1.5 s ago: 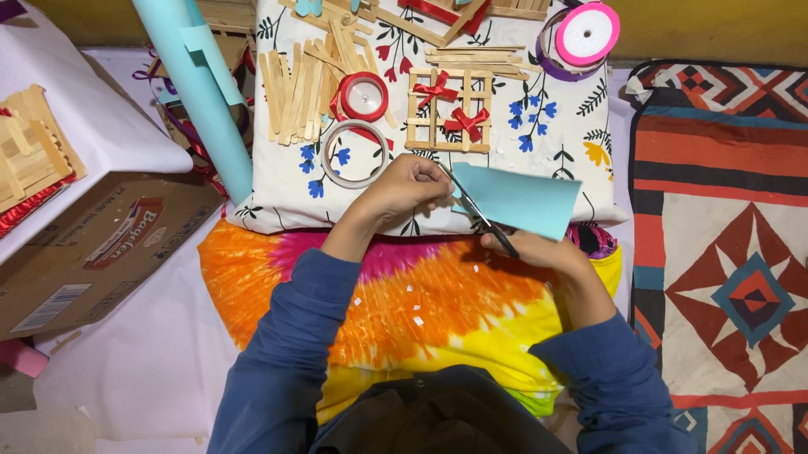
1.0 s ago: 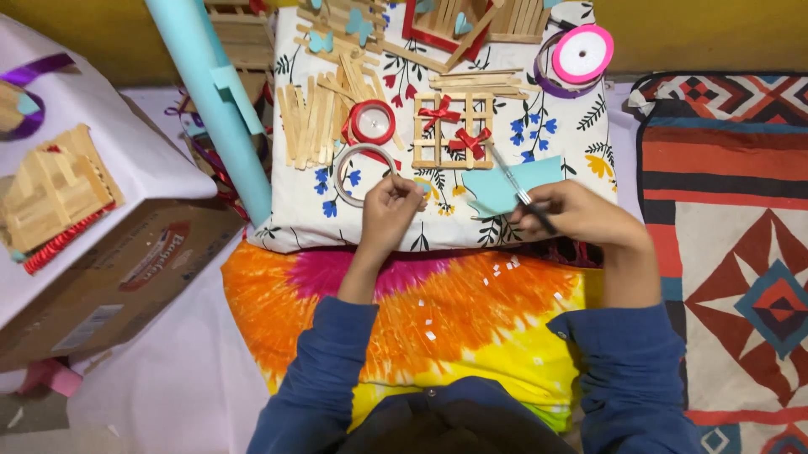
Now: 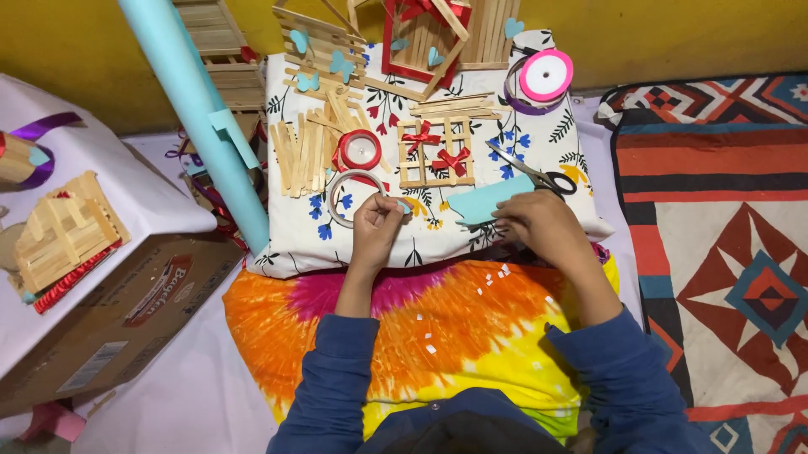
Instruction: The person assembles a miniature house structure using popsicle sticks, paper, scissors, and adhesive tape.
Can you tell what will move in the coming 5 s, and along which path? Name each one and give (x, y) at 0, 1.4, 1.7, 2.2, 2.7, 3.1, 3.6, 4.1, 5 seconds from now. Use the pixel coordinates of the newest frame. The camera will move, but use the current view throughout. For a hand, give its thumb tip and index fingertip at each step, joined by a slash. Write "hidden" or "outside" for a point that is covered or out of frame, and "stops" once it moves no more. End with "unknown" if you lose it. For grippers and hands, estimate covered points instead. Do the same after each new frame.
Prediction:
light blue paper sheet: (489, 201) (519, 177) stops
small blue paper heart: (404, 207) (409, 202) (424, 201) (427, 190) (424, 190) (433, 192) (423, 196) stops
left hand: (402, 207)/(395, 209) (414, 208)/(409, 189) (426, 209)/(422, 198) (425, 198)/(424, 192) (423, 198)/(420, 191) (420, 197)/(418, 190) (418, 197)/(419, 189) (424, 204)/(422, 188) (418, 199)/(416, 191)
right hand: (509, 226)/(499, 219) (418, 214)/(415, 201) (433, 204)/(426, 193) (425, 202)/(425, 186) (428, 205)/(436, 195) (439, 193)/(438, 188) (439, 201)/(438, 198) (429, 203)/(429, 199) (423, 203)/(419, 192)

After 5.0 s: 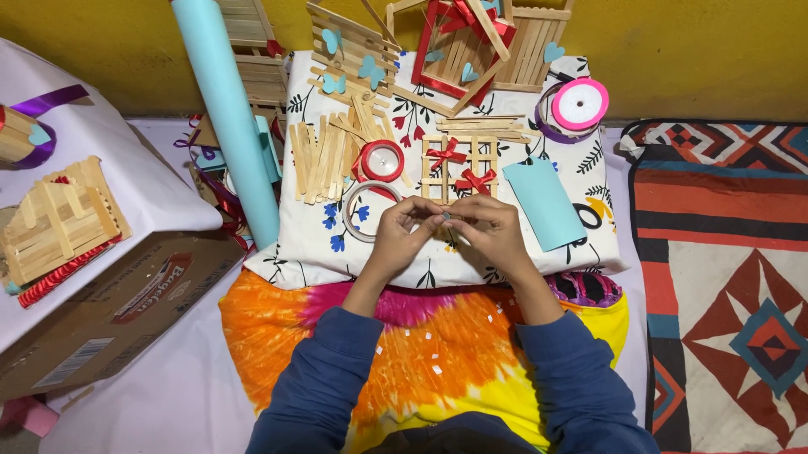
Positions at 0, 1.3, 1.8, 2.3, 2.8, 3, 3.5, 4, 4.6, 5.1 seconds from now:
small blue paper heart: (446, 216) (448, 210) (443, 210) (447, 218) (462, 226) (461, 228) (450, 214) (449, 214) (450, 217) (439, 209)
left hand: (445, 219)/(444, 210) (443, 216)/(446, 209) (443, 219)/(442, 203) (428, 205)/(432, 196) (426, 207)/(433, 202) (436, 209)/(441, 205) (452, 228)/(448, 195) (449, 220)/(449, 217) (449, 221)/(450, 221) (440, 213)/(435, 215)
right hand: (450, 223)/(447, 211) (448, 216)/(452, 207) (453, 216)/(454, 215) (457, 217)/(457, 216) (467, 218)/(472, 210) (469, 237)/(472, 218) (461, 225)/(459, 213) (457, 216)/(455, 215) (457, 219)/(454, 208) (515, 207)/(511, 197)

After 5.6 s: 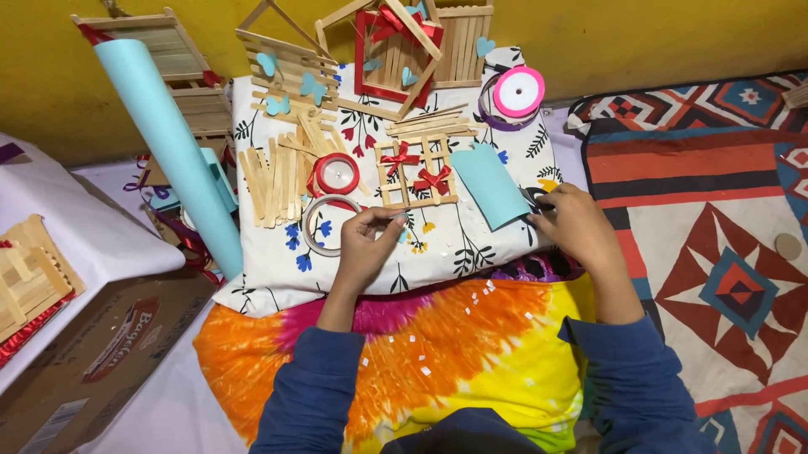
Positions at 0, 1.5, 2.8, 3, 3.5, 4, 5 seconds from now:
black-handled scissors: (535, 202) (417, 257) (423, 251) (423, 253) (421, 256) (440, 253) (426, 261)
small blue paper heart: (403, 217) (402, 233) (407, 238) (404, 236) (400, 238) (397, 246) (411, 247)
left hand: (406, 222)/(404, 216) (401, 234)/(392, 238) (418, 244)/(410, 235) (411, 239)/(408, 243) (406, 241)/(401, 249) (404, 248)/(394, 250) (408, 245)/(407, 247)
right hand: (540, 218)/(541, 202) (418, 293)/(421, 290) (424, 299)/(432, 288) (426, 302)/(434, 288) (425, 307)/(436, 293) (430, 289)/(443, 280) (428, 304)/(426, 292)

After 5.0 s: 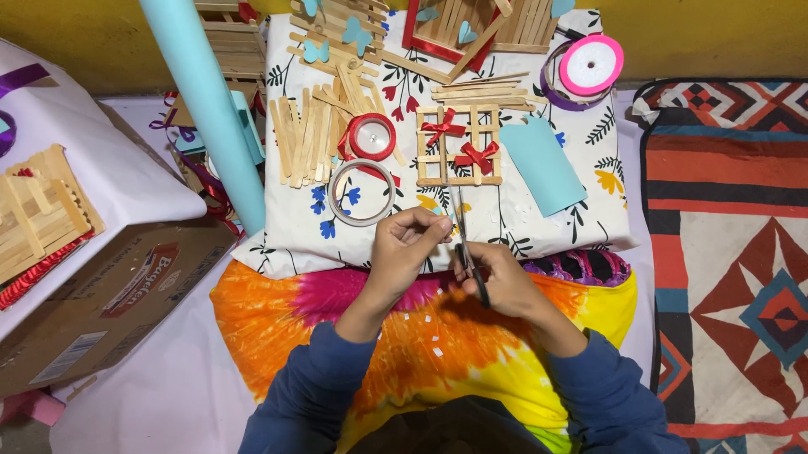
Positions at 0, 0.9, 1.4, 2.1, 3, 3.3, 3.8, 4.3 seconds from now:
black-handled scissors: (466, 246) (466, 240) (580, 177) (578, 189) stops
small blue paper heart: (449, 227) (448, 225) (438, 204) (437, 201) (444, 197) (439, 204) (442, 203) (439, 198)
left hand: (447, 224)/(445, 227) (449, 226)/(447, 228) (439, 212)/(442, 208) (437, 205)/(437, 188) (438, 202)/(442, 192) (442, 206)/(438, 199) (443, 207)/(438, 204) (436, 203)/(430, 204)
right hand: (463, 293)/(458, 276) (447, 285)/(463, 280) (586, 208)/(610, 204) (445, 204)/(442, 194) (445, 206)/(443, 177) (444, 210)/(440, 198) (444, 210)/(439, 197) (446, 205)/(446, 187)

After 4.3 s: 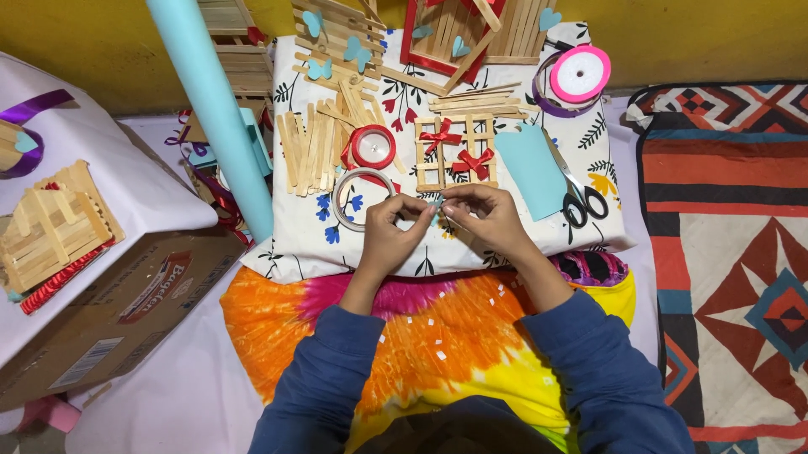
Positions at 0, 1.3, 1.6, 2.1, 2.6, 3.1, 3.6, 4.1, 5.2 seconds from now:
small blue paper heart: (437, 206) (482, 178) (474, 179) (473, 151) (451, 156) (462, 139) (467, 133) stops
left hand: (434, 211)/(428, 212) (433, 208)/(434, 186) (436, 210)/(436, 192) (406, 201)/(407, 190) (389, 196)/(393, 192) (392, 196)/(393, 194) (394, 197)/(394, 194) (395, 198)/(396, 195) (424, 222)/(420, 217)
right hand: (444, 213)/(444, 196) (488, 180)/(492, 168) (477, 182)/(481, 172) (486, 152)/(488, 143) (465, 160)/(467, 153) (473, 141)/(475, 134) (482, 135)/(480, 126) (481, 135)/(481, 125) (464, 178)/(462, 168)

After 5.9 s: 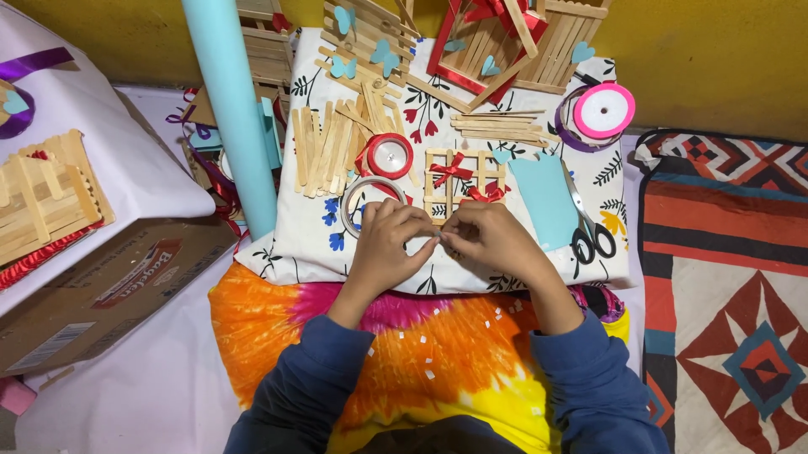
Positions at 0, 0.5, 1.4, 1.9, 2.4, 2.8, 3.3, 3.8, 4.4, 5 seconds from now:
small blue paper heart: (441, 235) (437, 210) (429, 223) stops
white tape roll: (374, 207) (374, 207) (374, 207) (374, 207) (374, 207) (374, 207) (382, 210) (396, 235) (408, 248) (395, 249)
left hand: (436, 241)/(434, 233) (406, 212)/(414, 208) (430, 233)/(426, 203) (427, 233)/(426, 202) (433, 234)/(425, 199) (417, 216)/(414, 193) (394, 252)/(389, 225) (423, 267)/(414, 254) (424, 274)/(407, 245) (414, 270)/(411, 248)
right hand: (447, 240)/(448, 235) (449, 210)/(446, 208) (440, 223)/(439, 218) (442, 231)/(441, 226) (505, 171)/(502, 158) (508, 167)/(507, 159) (440, 228)/(438, 220) (427, 242)/(425, 222) (426, 253)/(423, 247) (420, 254)/(419, 250)

